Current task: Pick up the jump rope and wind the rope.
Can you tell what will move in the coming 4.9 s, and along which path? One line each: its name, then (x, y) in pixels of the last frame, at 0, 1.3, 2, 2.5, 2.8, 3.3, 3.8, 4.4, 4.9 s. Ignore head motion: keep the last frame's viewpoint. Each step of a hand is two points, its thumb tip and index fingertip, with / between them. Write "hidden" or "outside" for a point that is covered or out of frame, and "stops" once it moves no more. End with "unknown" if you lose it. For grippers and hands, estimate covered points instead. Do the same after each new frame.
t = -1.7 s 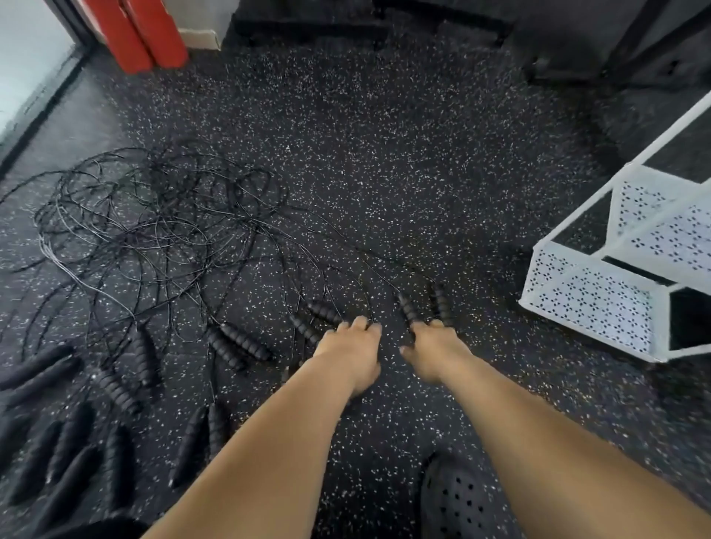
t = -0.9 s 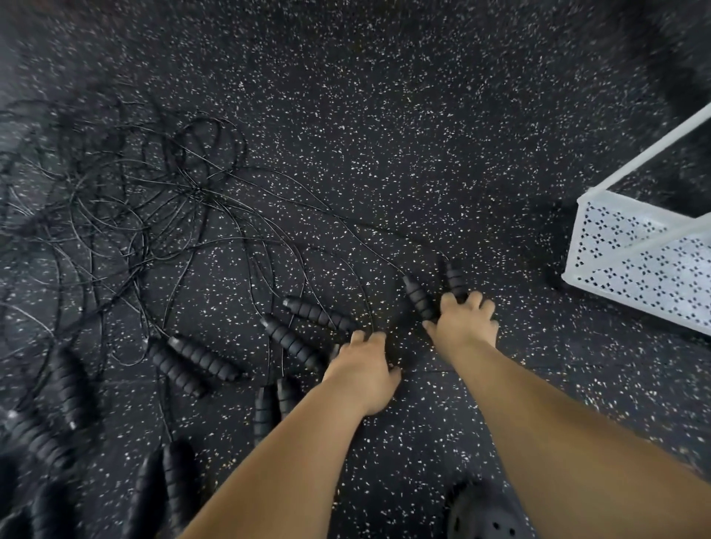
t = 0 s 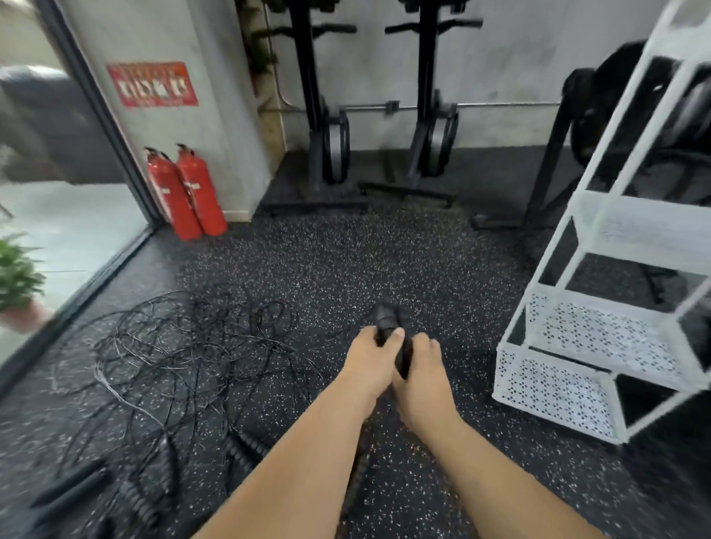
black jump rope with foam handles: (391, 336) (340, 328) (326, 345) (353, 379) (346, 353) (335, 336) (262, 317) (320, 343) (289, 323)
left hand: (400, 327)/(397, 335) (358, 341)/(337, 321) (330, 368)/(322, 340) (354, 398)/(345, 354) (336, 360)/(332, 341) (353, 350)/(353, 336) (288, 304)/(286, 290) (344, 334)/(338, 312) (313, 312)/(315, 294)
right hand: (387, 363)/(404, 356) (347, 381)/(353, 321) (357, 372)/(357, 300) (368, 379)/(352, 348) (375, 350)/(357, 313) (369, 335)/(380, 354) (383, 325)/(389, 344) (402, 303)/(396, 324) (375, 325)/(377, 343)

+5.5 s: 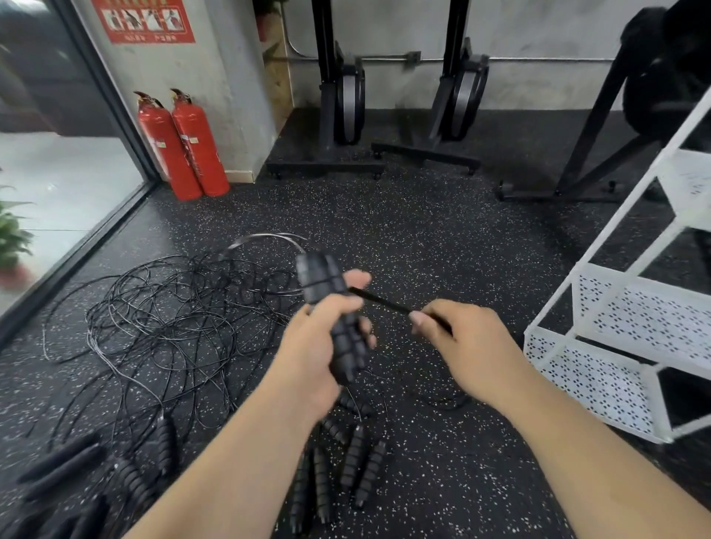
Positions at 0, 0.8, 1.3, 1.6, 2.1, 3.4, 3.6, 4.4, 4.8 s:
black jump rope with foam handles: (332, 315) (319, 310) (314, 304) (383, 344) (323, 317) (356, 333) (364, 330) (356, 332) (338, 329)
left hand: (367, 308)/(368, 280) (348, 300)/(345, 274) (349, 295)/(346, 264) (412, 345)/(416, 316) (357, 310)/(356, 284) (356, 349)/(361, 305) (363, 342)/(369, 290) (384, 294)/(383, 318) (368, 298)/(368, 310)
right hand: (415, 314)/(418, 333) (416, 312)/(413, 326) (416, 310)/(415, 326) (408, 319)/(405, 330) (411, 313)/(412, 331) (500, 281)/(492, 291) (476, 297)/(476, 282) (402, 307)/(387, 296) (370, 338)/(362, 317)

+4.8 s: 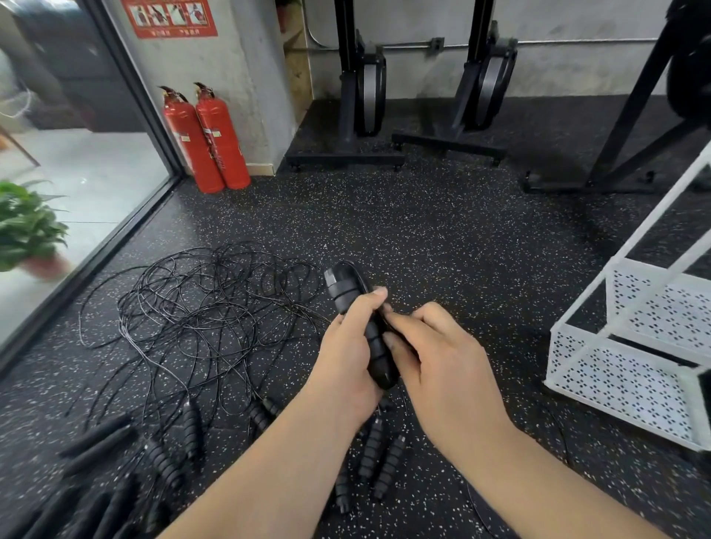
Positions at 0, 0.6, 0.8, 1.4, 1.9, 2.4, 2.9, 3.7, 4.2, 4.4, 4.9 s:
black jump rope with foam handles: (361, 322) (355, 328) (369, 313) (414, 351) (403, 344) (363, 327) (366, 336) (465, 368) (391, 329) (366, 331) (440, 403)
left hand: (393, 291)/(392, 304) (359, 295)/(389, 298) (364, 271)/(405, 299) (402, 368)/(397, 322) (393, 361)/(379, 338) (365, 348)/(345, 331) (367, 359)/(344, 337) (485, 414)/(451, 356) (410, 351)/(372, 334) (382, 352)/(347, 337) (435, 440)/(424, 382)
right hand: (395, 332)/(386, 310) (372, 357)/(370, 308) (392, 331)/(389, 306) (420, 321)/(413, 355) (430, 299)/(421, 355) (413, 339)/(415, 349) (399, 351)/(418, 365) (460, 319)/(463, 336) (421, 346)/(424, 374) (400, 381)/(405, 385) (434, 362)/(443, 363)

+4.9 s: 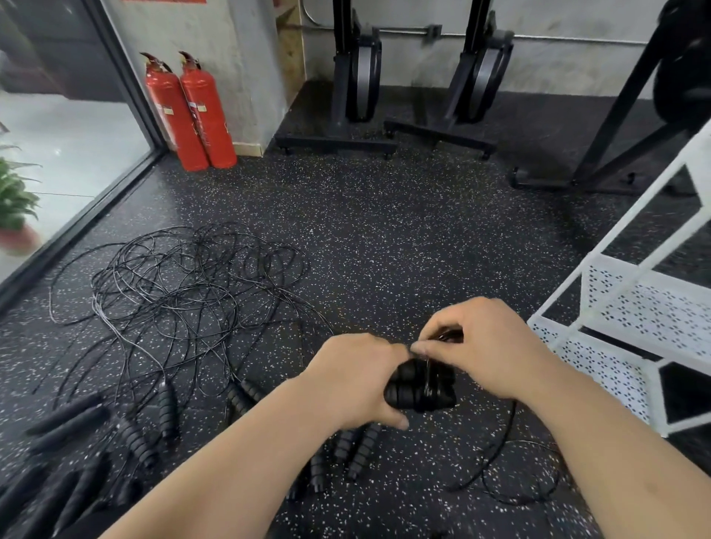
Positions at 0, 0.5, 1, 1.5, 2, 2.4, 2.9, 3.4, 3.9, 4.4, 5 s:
black jump rope with foam handles: (416, 385) (445, 374) (400, 310) (367, 324) (423, 382) (425, 326) (359, 299) (418, 380) (433, 338) (365, 308) (433, 389)
left hand: (409, 421)/(401, 365) (455, 417)/(437, 348) (416, 340)/(395, 307) (375, 354)/(356, 329) (400, 403)/(408, 369) (414, 372)/(417, 320) (368, 328)/(339, 296) (398, 408)/(401, 369) (413, 385)/(429, 338) (381, 336)/(346, 304) (412, 423)/(422, 362)
right hand: (411, 344)/(420, 346) (431, 311)/(458, 343) (431, 307)/(432, 326) (393, 333)/(397, 333) (420, 351)/(431, 345) (431, 309)/(425, 328) (392, 341)/(398, 346) (410, 361)/(437, 353) (437, 322)/(436, 333) (404, 337)/(403, 342) (427, 360)/(433, 352)

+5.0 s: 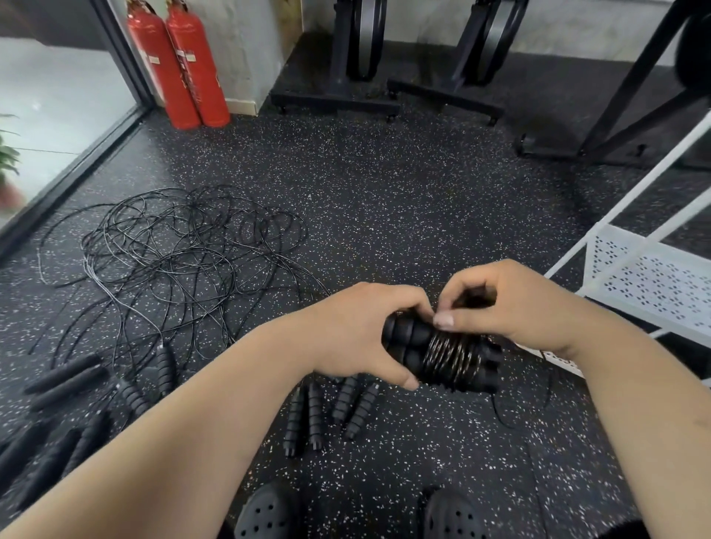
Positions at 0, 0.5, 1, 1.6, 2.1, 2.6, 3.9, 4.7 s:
black jump rope with foam handles: (440, 352) (407, 253) (383, 271) (446, 348) (444, 264) (380, 262) (387, 266) (411, 287)
left hand: (418, 385)/(430, 325) (421, 286)/(389, 250) (388, 299)/(364, 265) (416, 367)/(438, 313) (417, 296)/(412, 256) (386, 266)/(363, 245) (378, 233)/(393, 254) (408, 223)/(439, 252)
right hand: (436, 323)/(441, 315) (420, 287)/(413, 305) (419, 306)/(421, 313) (436, 328)/(447, 314) (453, 281)/(436, 301) (395, 318)/(391, 326) (385, 270)/(408, 279) (428, 220)/(441, 242)

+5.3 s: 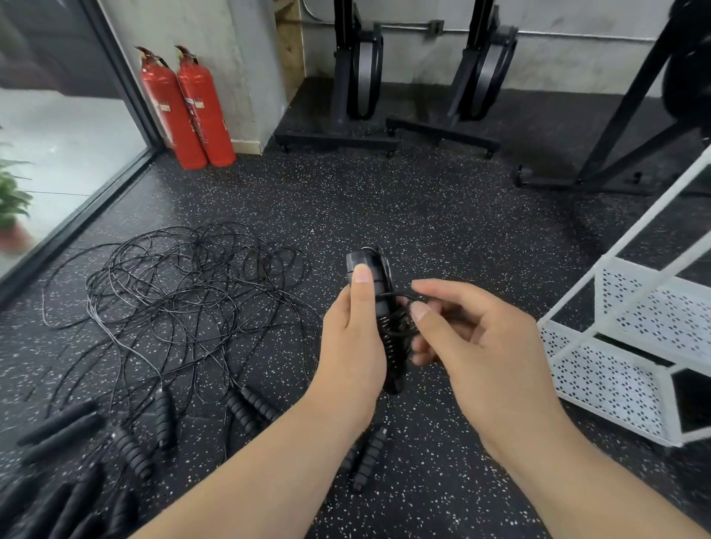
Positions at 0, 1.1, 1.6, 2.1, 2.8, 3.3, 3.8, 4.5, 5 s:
black jump rope with foam handles: (382, 318) (408, 324) (416, 331) (421, 331) (411, 325) (423, 323) (416, 338) (412, 338) (409, 337)
left hand: (361, 265)/(400, 297) (401, 291)/(419, 301) (407, 289)/(427, 306) (414, 288)/(437, 311) (400, 278)/(423, 294) (422, 292)/(431, 317) (415, 281)/(436, 306) (411, 289)/(431, 304) (417, 291)/(431, 304)
right hand: (420, 308)/(415, 287) (422, 313)/(419, 302) (428, 312)/(439, 295) (438, 301)/(439, 288) (422, 308)/(424, 292) (434, 299)/(439, 283) (441, 310)/(432, 301) (444, 309)/(439, 296) (440, 307)/(444, 292)

